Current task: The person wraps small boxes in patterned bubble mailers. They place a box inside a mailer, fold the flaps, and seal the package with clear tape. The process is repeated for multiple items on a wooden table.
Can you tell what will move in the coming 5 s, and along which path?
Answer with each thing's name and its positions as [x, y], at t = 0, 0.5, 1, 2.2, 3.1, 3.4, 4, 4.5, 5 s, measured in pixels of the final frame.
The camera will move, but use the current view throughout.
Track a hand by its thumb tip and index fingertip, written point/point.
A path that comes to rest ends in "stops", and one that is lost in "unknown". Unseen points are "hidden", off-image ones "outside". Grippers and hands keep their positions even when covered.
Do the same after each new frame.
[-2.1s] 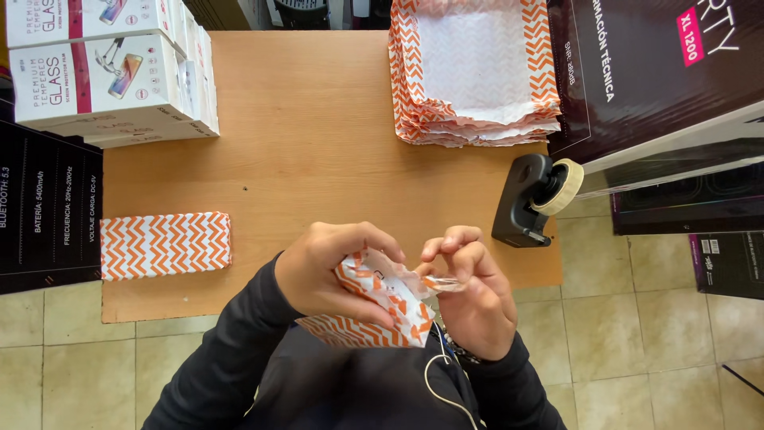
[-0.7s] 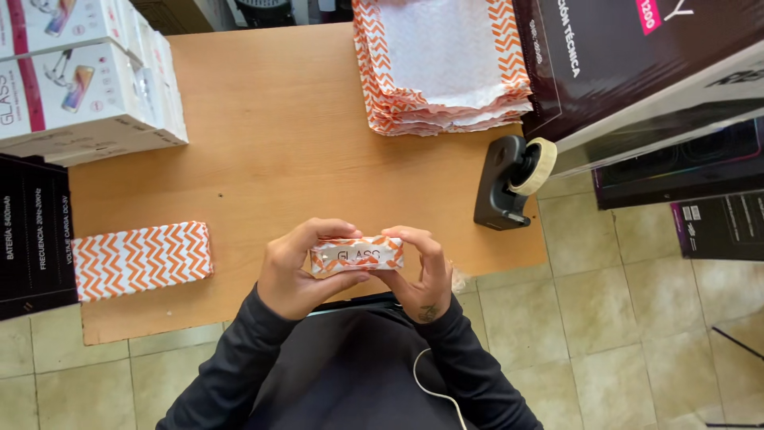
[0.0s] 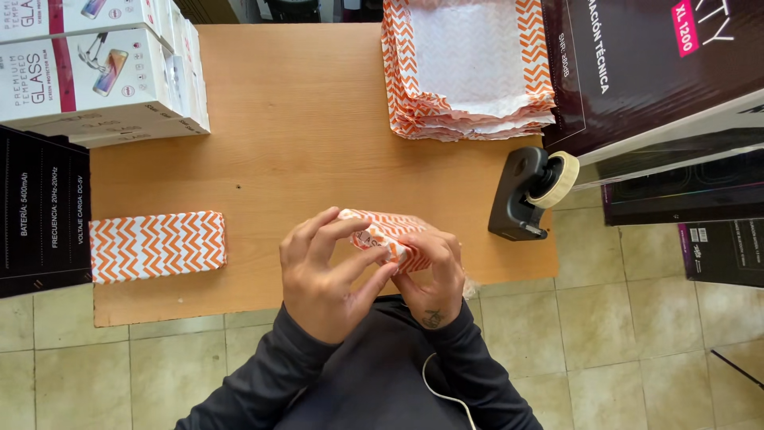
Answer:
white tempered glass box: [388, 239] [412, 232] [421, 237] [383, 272] [436, 257] [435, 263] [427, 263] [424, 256] [425, 251]
orange chevron wrapping sheet: [392, 236] [412, 231] [421, 236] [383, 272] [435, 256] [435, 262] [427, 263] [424, 256] [425, 248]
left hand: [403, 259]/[387, 253] [393, 262]/[385, 260] [395, 259]/[383, 261] [394, 274]/[382, 243] [377, 254]/[378, 259] [369, 252]/[367, 260] [376, 249]/[367, 257] [377, 246]/[375, 251] [382, 243]/[380, 250]
right hand: [371, 261]/[403, 230] [375, 253]/[398, 241] [381, 247]/[397, 243] [397, 268]/[399, 231] [374, 264]/[384, 239] [375, 268]/[382, 242] [373, 264]/[386, 238] [377, 257]/[394, 234] [372, 255]/[390, 239]

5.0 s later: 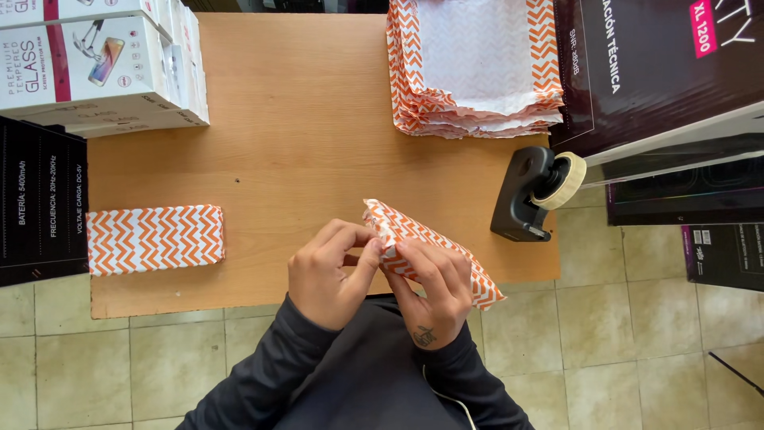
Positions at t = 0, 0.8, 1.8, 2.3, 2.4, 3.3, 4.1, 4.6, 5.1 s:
white tempered glass box: [430, 253] [405, 248] [375, 243] [392, 229] [392, 229] [374, 228] [359, 206] [333, 219] [342, 229]
orange chevron wrapping sheet: [430, 251] [405, 248] [375, 243] [392, 229] [392, 229] [376, 224] [359, 229] [356, 223] [365, 222]
left hand: [384, 241]/[382, 248] [364, 236]/[369, 246] [355, 221]/[365, 225] [414, 277]/[419, 269] [412, 277]/[420, 260] [363, 248]/[384, 244] [335, 301]/[335, 264] [373, 300]/[377, 285] [332, 185]/[334, 165]
right hand: [374, 253]/[392, 239] [390, 259]/[419, 228] [408, 217]/[425, 210] [426, 261]/[425, 264] [451, 265]/[451, 266] [387, 260]/[382, 232] [390, 282]/[407, 251] [391, 256]/[401, 224] [353, 245]/[361, 220]

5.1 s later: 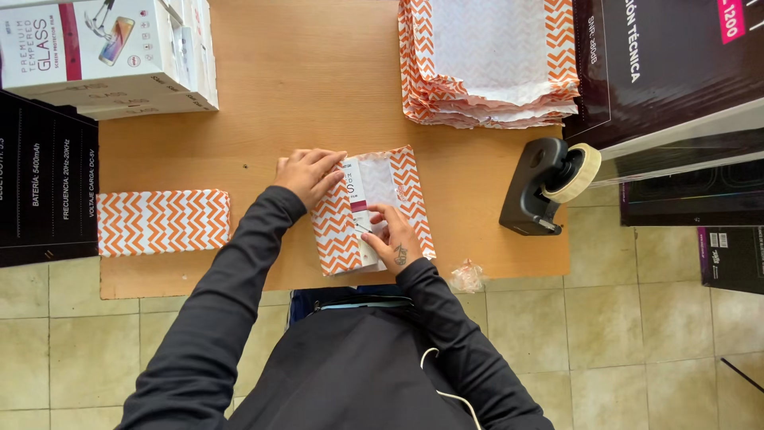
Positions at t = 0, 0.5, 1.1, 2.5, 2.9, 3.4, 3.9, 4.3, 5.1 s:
orange chevron wrapping sheet: [372, 210] [370, 210] [375, 212] [374, 206] [374, 207] [372, 207] [376, 203] [363, 211] [345, 217]
left hand: [340, 173]/[342, 154] [338, 193]/[332, 173] [342, 210]/[342, 202] [364, 202]/[346, 197] [363, 204]/[352, 185] [356, 204]/[347, 184] [369, 223]/[334, 178] [346, 221]/[321, 174] [291, 270]/[279, 220]
right hand: [360, 234]/[368, 209] [364, 232]/[368, 214] [361, 234]/[367, 216] [361, 225]/[367, 221] [361, 235]/[367, 233] [471, 271]/[478, 275] [461, 251]/[478, 254] [352, 240]/[370, 224] [363, 235]/[376, 230]

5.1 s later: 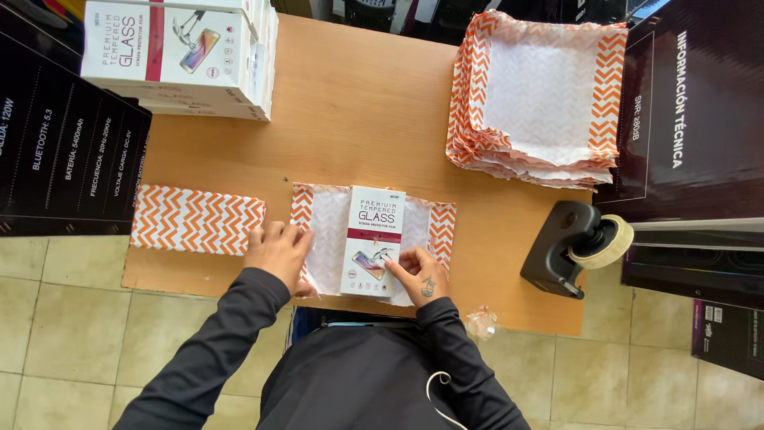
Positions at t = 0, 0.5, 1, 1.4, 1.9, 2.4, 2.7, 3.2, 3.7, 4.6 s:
white tempered glass box: [372, 241] [383, 235] [412, 224] [412, 224] [412, 224] [412, 224] [412, 224] [412, 224] [412, 224] [394, 206]
orange chevron wrapping sheet: [372, 245] [383, 247] [388, 245] [400, 243] [395, 244] [396, 245] [392, 246] [376, 240] [382, 232] [370, 246]
left hand: [309, 287]/[306, 235] [327, 300]/[329, 281] [357, 285]/[346, 278] [365, 277]/[344, 279] [364, 274]/[351, 273] [374, 276]/[366, 281] [374, 272]/[366, 280] [349, 256]/[342, 267] [341, 274]/[341, 269] [378, 245]/[356, 207]
right hand: [387, 265]/[399, 261] [384, 264]/[401, 257] [358, 294]/[365, 285] [371, 286]/[375, 289] [382, 288]/[381, 291] [381, 287]/[387, 288] [387, 285]/[392, 285] [452, 274]/[456, 272] [478, 316]/[489, 322] [414, 242]/[422, 232]

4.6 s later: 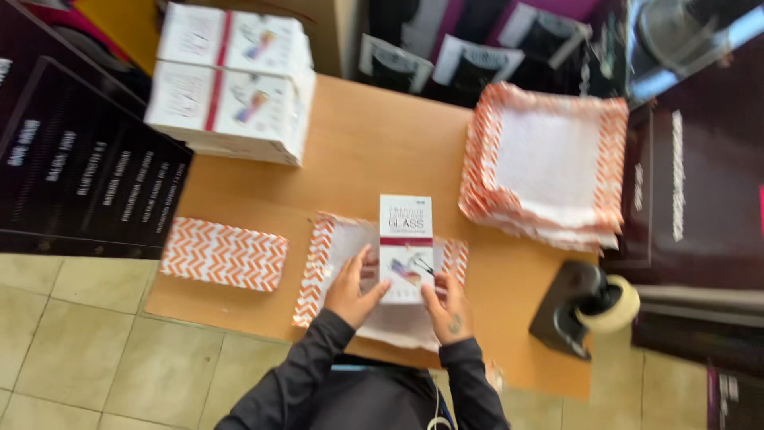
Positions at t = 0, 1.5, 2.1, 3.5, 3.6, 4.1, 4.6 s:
white tempered glass box: [406, 248] [229, 25] stops
orange chevron wrapping sheet: [380, 284] [365, 241] [381, 274] [549, 146] stops
white tempered glass box: [221, 105] [221, 105] [221, 105] [221, 105] [221, 105] [162, 114] [194, 140]
left hand: [388, 284]/[369, 246] [268, 236]/[274, 231] [319, 258]/[312, 249] [447, 154]/[446, 142] [391, 164]/[391, 151] [24, 156]/[15, 133] [186, 143]/[181, 122]
right hand: [421, 284]/[430, 275] [440, 228]/[457, 225] [446, 301]/[455, 289] [503, 246]/[515, 237] [457, 250]/[464, 237] [263, 274]/[272, 267] [284, 272]/[291, 269]

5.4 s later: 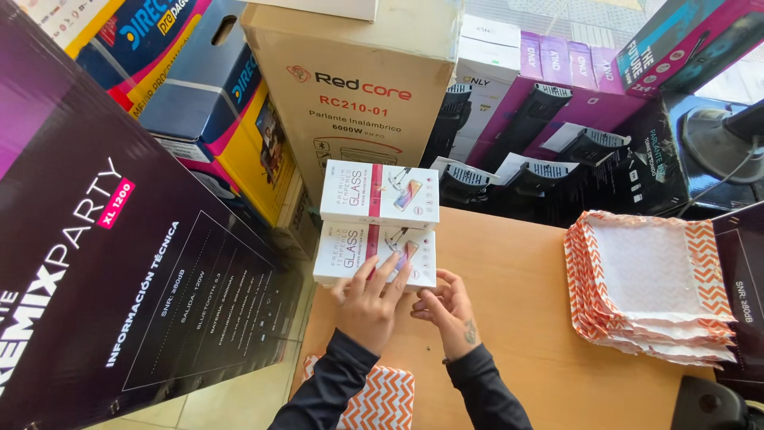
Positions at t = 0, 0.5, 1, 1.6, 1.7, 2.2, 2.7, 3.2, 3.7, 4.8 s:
box wrapped in orange chevron paper: [364, 397] [360, 389] [491, 396] [549, 417] [564, 426] outside outside outside outside outside
left hand: [386, 284]/[407, 263] [313, 365]/[298, 352] [430, 416]/[439, 396] outside/[575, 410] outside/[599, 409] outside/[629, 422] outside outside outside outside
right hand: [426, 292]/[431, 274] [416, 397]/[418, 387] outside/[549, 424] outside/[596, 425] outside outside/[665, 429] outside outside outside outside

